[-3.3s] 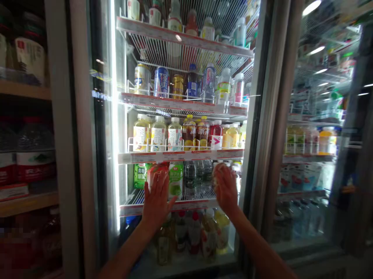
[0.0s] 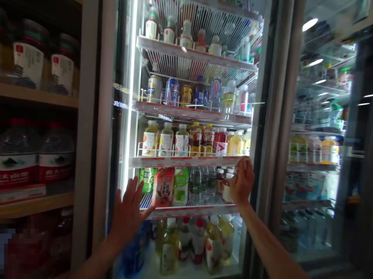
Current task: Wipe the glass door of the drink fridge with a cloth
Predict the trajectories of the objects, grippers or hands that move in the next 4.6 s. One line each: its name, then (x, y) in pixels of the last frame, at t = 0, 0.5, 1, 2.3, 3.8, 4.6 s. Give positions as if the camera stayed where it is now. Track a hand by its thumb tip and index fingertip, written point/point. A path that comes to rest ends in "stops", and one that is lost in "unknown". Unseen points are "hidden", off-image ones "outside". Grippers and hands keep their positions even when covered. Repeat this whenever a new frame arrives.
small light-colored cloth: (241, 167) (242, 166) (232, 170) (195, 189) (130, 167) (255, 154)
left hand: (154, 202)/(142, 183) (181, 189)/(176, 170) (190, 201)/(189, 182) unknown
right hand: (233, 176)/(237, 162) (236, 179)/(240, 165) (234, 181)/(234, 168) (206, 196)/(197, 185) (136, 190)/(121, 180) (248, 159)/(254, 147)

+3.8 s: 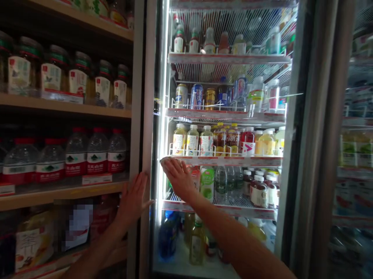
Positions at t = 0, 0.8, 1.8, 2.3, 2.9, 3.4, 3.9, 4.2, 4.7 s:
small light-colored cloth: (167, 164) (291, 155) (213, 145) (255, 137) (270, 141) (292, 150) (276, 153) (230, 163) (240, 165)
left hand: (152, 194)/(147, 176) (184, 172)/(173, 152) (205, 163)/(194, 142) (204, 162)/(195, 142) (206, 161)/(198, 140) (206, 160)/(198, 140) (217, 175)/(213, 156) (217, 180)/(213, 160) (216, 188)/(215, 169)
right hand: (172, 183)/(161, 173) (282, 159)/(290, 146) (221, 158)/(213, 147) (252, 152)/(252, 136) (263, 155)/(265, 139) (278, 159)/(282, 144) (269, 167)/(267, 152) (237, 178)/(228, 165) (241, 180)/(236, 167)

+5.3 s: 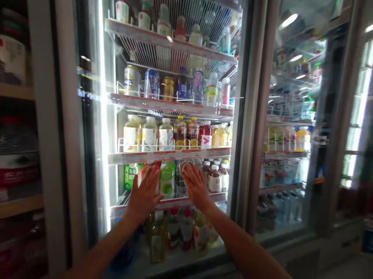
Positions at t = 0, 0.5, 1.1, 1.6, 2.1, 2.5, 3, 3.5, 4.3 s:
small light-colored cloth: (186, 169) (197, 172) (185, 185) (202, 193) (204, 161) (228, 155) (216, 151) (174, 150) (113, 174)
left hand: (165, 191)/(160, 170) (166, 197)/(159, 176) (165, 204)/(162, 184) (165, 210)/(164, 190) (157, 197)/(147, 176) (146, 189)/(134, 167) (144, 190)/(135, 167) (122, 192)/(110, 169) (86, 191)/(71, 164)
right hand: (193, 179)/(185, 168) (200, 186)/(196, 173) (192, 197)/(185, 185) (202, 207)/(201, 195) (204, 176)/(202, 163) (219, 164)/(223, 151) (205, 165)/(206, 150) (168, 170)/(162, 155) (129, 181)/(108, 174)

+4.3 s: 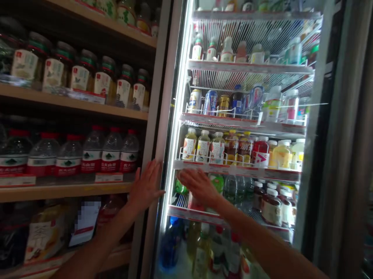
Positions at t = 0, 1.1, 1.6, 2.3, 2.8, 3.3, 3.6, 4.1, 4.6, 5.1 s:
small light-colored cloth: (182, 176) (204, 117) (229, 120) (264, 124) (259, 114) (255, 110) (266, 105) (228, 112) (239, 123) (242, 126)
left hand: (162, 185)/(159, 163) (186, 165)/(179, 141) (212, 144)/(201, 123) (215, 134)/(205, 113) (208, 123)/(196, 104) (208, 123)/(196, 105) (223, 125)/(218, 105) (224, 118)/(229, 112) (237, 131)/(242, 124) (240, 134)/(244, 128)
right hand: (192, 185)/(180, 176) (204, 136)/(196, 122) unknown

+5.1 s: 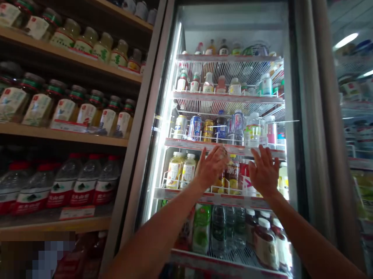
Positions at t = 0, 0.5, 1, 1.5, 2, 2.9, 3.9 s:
small light-colored cloth: (221, 153) (223, 163) (223, 178) (202, 180) (202, 211) (250, 224) (208, 235)
left hand: (220, 163)/(224, 156) (218, 169)/(222, 162) (217, 186)/(224, 180) (196, 189)/(202, 181) (198, 217)/(205, 211) (242, 226)/(252, 222) (199, 252)/(210, 253)
right hand: (250, 162)/(251, 148) (250, 162)/(252, 148) (250, 162)/(252, 148) (243, 174)/(247, 159) (248, 180)/(250, 164) (267, 216)/(268, 199) (251, 243)/(247, 224)

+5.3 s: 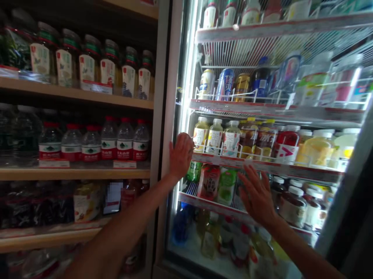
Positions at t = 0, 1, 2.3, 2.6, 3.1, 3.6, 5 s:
small light-colored cloth: (186, 140) (312, 153) (372, 124) outside (359, 102) (332, 93) (229, 104)
left hand: (198, 159)/(203, 147) (208, 179)/(199, 158) (232, 154)/(226, 133) (231, 153)/(226, 133) (229, 154)/(225, 134) (231, 155)/(226, 135) (191, 155)/(184, 137)
right hand: (242, 188)/(238, 175) (288, 166)/(302, 149) (342, 138)/(368, 115) (341, 137)/(359, 115) (327, 123)/(349, 96) (304, 117)/(327, 88) (226, 125)/(224, 105)

